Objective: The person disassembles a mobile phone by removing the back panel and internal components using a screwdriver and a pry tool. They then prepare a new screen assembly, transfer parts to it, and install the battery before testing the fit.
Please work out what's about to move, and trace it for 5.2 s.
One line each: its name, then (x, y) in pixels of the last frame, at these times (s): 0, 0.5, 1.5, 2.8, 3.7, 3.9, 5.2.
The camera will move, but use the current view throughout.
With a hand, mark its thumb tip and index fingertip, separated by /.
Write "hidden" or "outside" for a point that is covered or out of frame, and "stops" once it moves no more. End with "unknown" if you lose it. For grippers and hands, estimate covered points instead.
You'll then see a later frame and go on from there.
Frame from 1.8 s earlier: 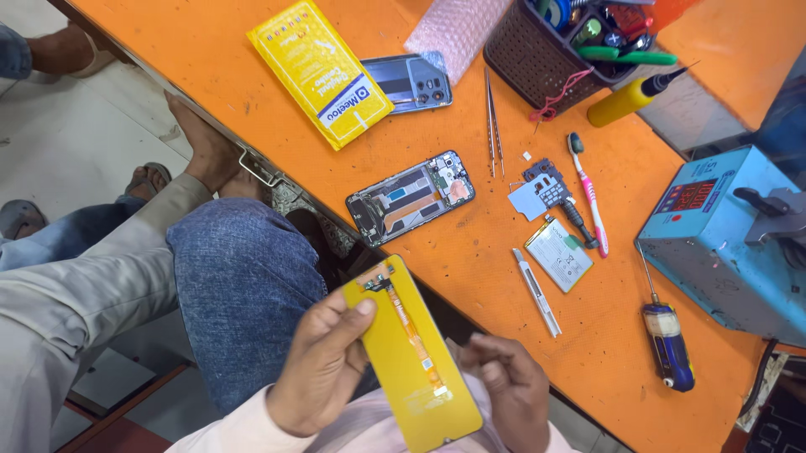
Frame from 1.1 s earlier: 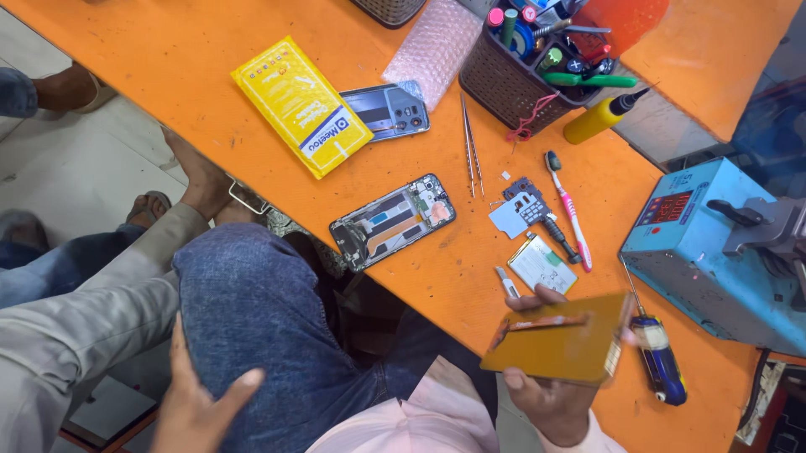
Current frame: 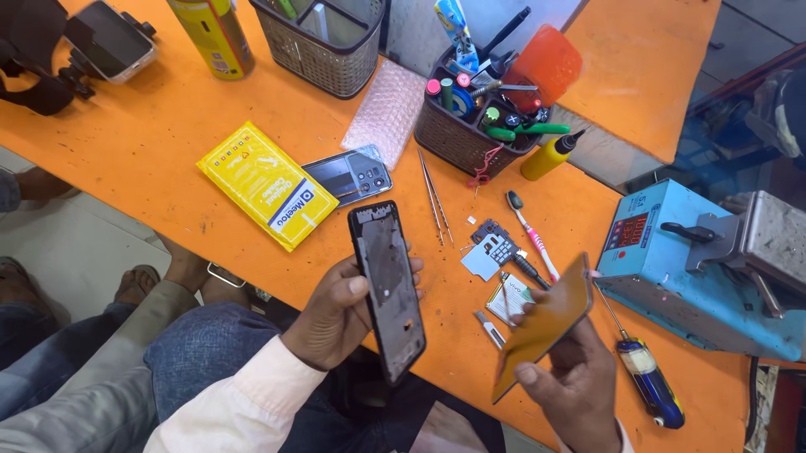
replacement phone screen with yellow backing: (544, 327) (450, 354) (428, 308) (423, 297) (443, 315) (441, 320) (448, 327)
black phone frame with circuit board: (388, 289) (366, 288) (395, 305) (408, 294) (453, 305) (456, 311) (437, 325)
left hand: (368, 284)/(400, 252) (351, 295)/(391, 243) (399, 311)/(418, 263) (400, 318)/(398, 247) (393, 298)/(404, 292) (394, 302)/(405, 299) (408, 322)/(415, 316)
right hand: (512, 367)/(534, 299) (450, 411)/(452, 327) (415, 345)/(444, 273) (415, 342)/(440, 282) (489, 331)/(497, 319) (481, 332)/(498, 319) (509, 335)/(498, 318)

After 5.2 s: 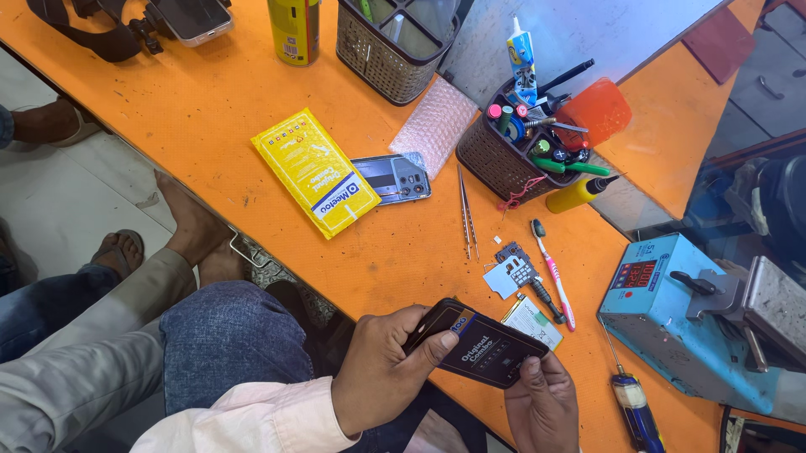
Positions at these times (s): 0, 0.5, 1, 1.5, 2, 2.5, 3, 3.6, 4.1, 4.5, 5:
replacement phone screen with yellow backing: (479, 344) (471, 330) (467, 320) (461, 329) (439, 337) hidden hidden hidden hidden hidden hidden
black phone frame with circuit board: (476, 341) (471, 326) (468, 318) (459, 329) (442, 335) (419, 358) (427, 369) (418, 340) (409, 322) (409, 307) (406, 322)
left hand: (453, 335)/(456, 330) (421, 301)/(435, 300) (422, 301)/(432, 294) (444, 321)/(440, 322) (398, 286)/(419, 265) (371, 303)/(455, 300) (385, 316)/(460, 328) (374, 298)/(447, 284) (363, 286)/(429, 264) (359, 287)/(422, 261) (350, 290)/(427, 258)
right hand: (532, 358)/(521, 339) (518, 351)/(525, 330) (525, 341)/(514, 330) (513, 350)/(498, 336) (472, 368)/(478, 357) (443, 385)/(465, 367) (449, 328)/(451, 311) (416, 346)/(429, 321) (415, 345)/(426, 326) (414, 315)/(432, 306) (396, 336)/(413, 313)

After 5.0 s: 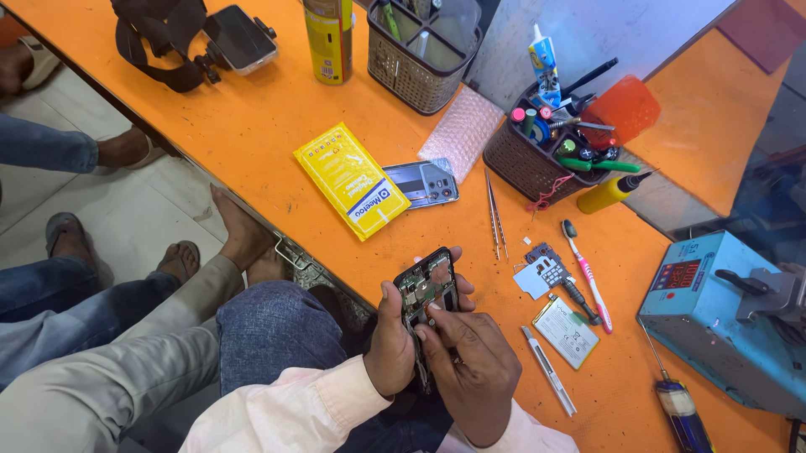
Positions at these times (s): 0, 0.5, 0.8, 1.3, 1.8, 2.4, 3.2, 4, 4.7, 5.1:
black phone frame with circuit board: (431, 315) (430, 317) (431, 316) (431, 315) (431, 325) (439, 332) (441, 336) (460, 363) (487, 347) (487, 341)
left hand: (378, 281)/(452, 256) (376, 283)/(453, 260) (379, 283)/(455, 261) (388, 276)/(453, 263) (374, 263)/(461, 260) (391, 281)/(475, 277) (397, 286)/(474, 282) (469, 323)/(477, 317) (475, 348)/(474, 317) (471, 327)/(489, 325)
right hand: (420, 328)/(437, 305) (418, 331)/(431, 306) (420, 331)/(430, 305) (425, 340)/(429, 300) (431, 363)/(463, 292) (432, 329)/(446, 301) (438, 331)/(446, 305) (484, 326)/(475, 330) (521, 313)/(511, 316) (521, 306)/(511, 307)

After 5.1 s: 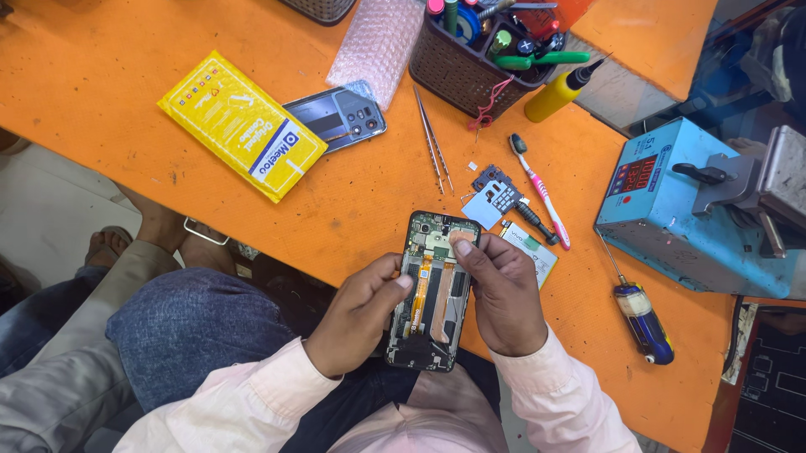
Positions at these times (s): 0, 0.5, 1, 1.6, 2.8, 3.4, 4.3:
black phone frame with circuit board: (432, 291) (406, 273) (395, 263) stops
silver phone battery: (529, 254) (529, 254) (529, 254) (519, 255) (428, 274) (410, 276) (406, 282)
left hand: (410, 280)/(432, 271) (392, 262)/(421, 259) (368, 250)/(400, 243) (365, 252)/(399, 239) (365, 252)/(404, 245) (366, 254)/(405, 249) (386, 263)/(409, 247)
right hand: (466, 244)/(456, 246) (432, 310)/(443, 273) (419, 347)/(417, 338) (507, 278)/(534, 250) (454, 281)/(444, 257) (429, 281)/(425, 259) (438, 302)/(426, 265)

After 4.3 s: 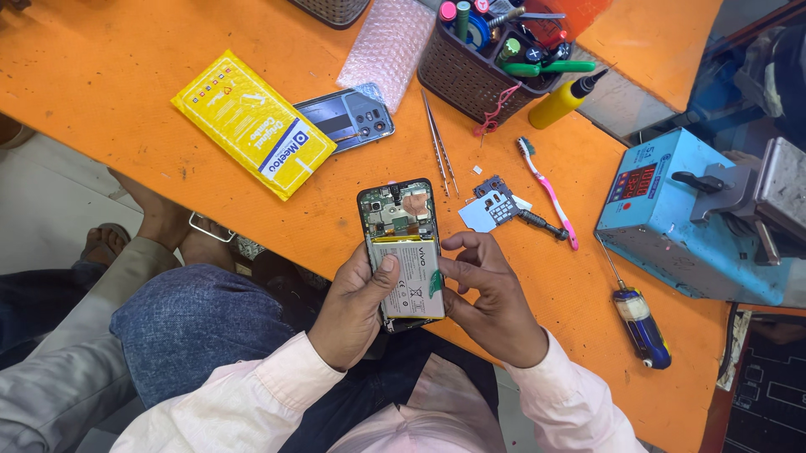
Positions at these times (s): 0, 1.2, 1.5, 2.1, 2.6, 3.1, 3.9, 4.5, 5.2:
black phone frame with circuit board: (402, 255) (404, 260) (408, 264) (413, 274) (429, 280) (432, 287) (430, 293) (384, 269) (362, 292)
silver phone battery: (408, 278) (406, 278) (409, 282) (413, 291) (421, 298) (423, 303) (425, 308) (390, 282) (380, 305)
silver utility knife: hidden hidden hidden hidden hidden hidden hidden (499, 279) (525, 319)
left hand: (390, 258)/(412, 243) (395, 261)/(417, 245) (398, 264)/(419, 250) (412, 276)/(420, 257) (426, 294)/(425, 268) (428, 297)/(431, 274) (430, 299)/(429, 279) (388, 266)/(395, 252) (309, 283)/(334, 223)
right hand: (439, 298)/(428, 261) (441, 286)/(456, 256) (440, 286)/(429, 260) (441, 293)/(434, 265) (463, 268)/(450, 244) (460, 265)/(453, 249) (458, 272)/(451, 253) (485, 280)/(490, 260) (425, 313)/(421, 300)

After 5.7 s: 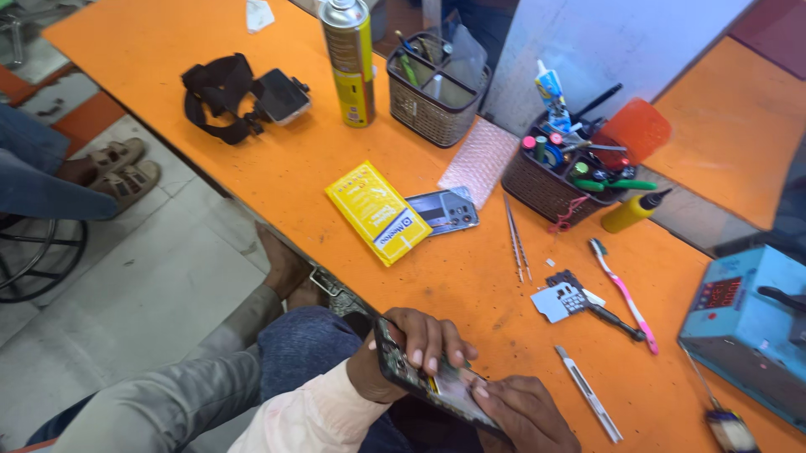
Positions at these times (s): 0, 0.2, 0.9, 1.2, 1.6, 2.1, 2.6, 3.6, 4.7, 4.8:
replacement phone screen with yellow backing: (435, 391) (455, 359) (465, 347) (466, 348) (466, 348) (466, 346) (456, 331) (464, 344) stops
black phone frame with circuit board: (438, 383) (455, 353) (465, 344) (467, 344) (467, 345) (467, 344) (457, 330) (465, 341) stops
left hand: (385, 335)/(411, 365) (416, 331)/(430, 325) (446, 322)/(452, 315) (449, 320)/(455, 317) (450, 320)/(459, 314) (449, 313)/(461, 311) (446, 308)/(452, 291) (449, 314)/(456, 312) stops
right hand: (464, 410)/(476, 391) (483, 393)/(489, 364) (499, 353)/(490, 354) (499, 352)/(491, 350) (498, 354)/(490, 353) (499, 346)/(492, 344) (495, 335)/(486, 334) (497, 345)/(489, 344) stops

